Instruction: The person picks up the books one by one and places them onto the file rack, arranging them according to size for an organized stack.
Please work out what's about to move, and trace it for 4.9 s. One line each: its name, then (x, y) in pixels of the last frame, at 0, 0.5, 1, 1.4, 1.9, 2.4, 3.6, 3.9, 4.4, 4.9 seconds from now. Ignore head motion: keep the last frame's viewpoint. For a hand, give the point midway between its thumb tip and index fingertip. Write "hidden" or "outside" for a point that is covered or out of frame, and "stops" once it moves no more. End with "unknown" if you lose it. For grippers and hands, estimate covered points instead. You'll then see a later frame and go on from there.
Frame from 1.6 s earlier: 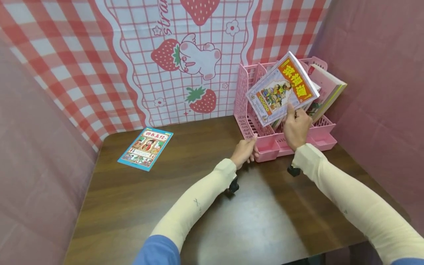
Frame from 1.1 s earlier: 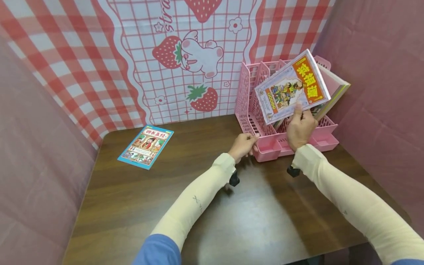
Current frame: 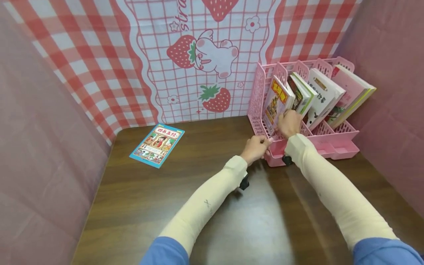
blue illustrated book: (158, 145) (158, 145) (158, 145) (158, 145) (158, 145) (159, 145) (159, 143) (169, 141) (182, 141) (195, 134)
left hand: (274, 144) (271, 143) (237, 139) (205, 139) (178, 142) (152, 150) (148, 160) (156, 160) (174, 160) (181, 161)
right hand: (286, 117) (278, 120) (265, 121) (247, 123) (214, 138) (192, 153) (201, 154) (198, 154) (203, 154) (213, 148)

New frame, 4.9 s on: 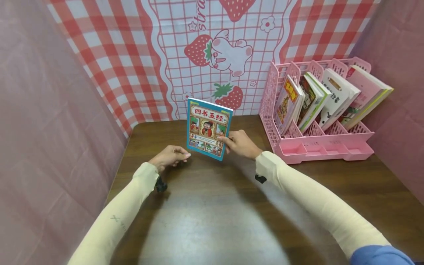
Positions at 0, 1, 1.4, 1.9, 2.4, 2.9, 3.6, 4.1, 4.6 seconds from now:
blue illustrated book: (209, 129) (260, 110) (278, 99) (297, 95) (313, 93) (310, 100) (307, 99) (293, 102) (290, 105)
left hand: (193, 156) (231, 160) (249, 157) (274, 152) (289, 144) (290, 144) (290, 140) stops
right hand: (225, 143) (272, 132) (285, 125) (302, 124) (315, 124) (316, 127) (308, 120) (295, 121) (292, 129)

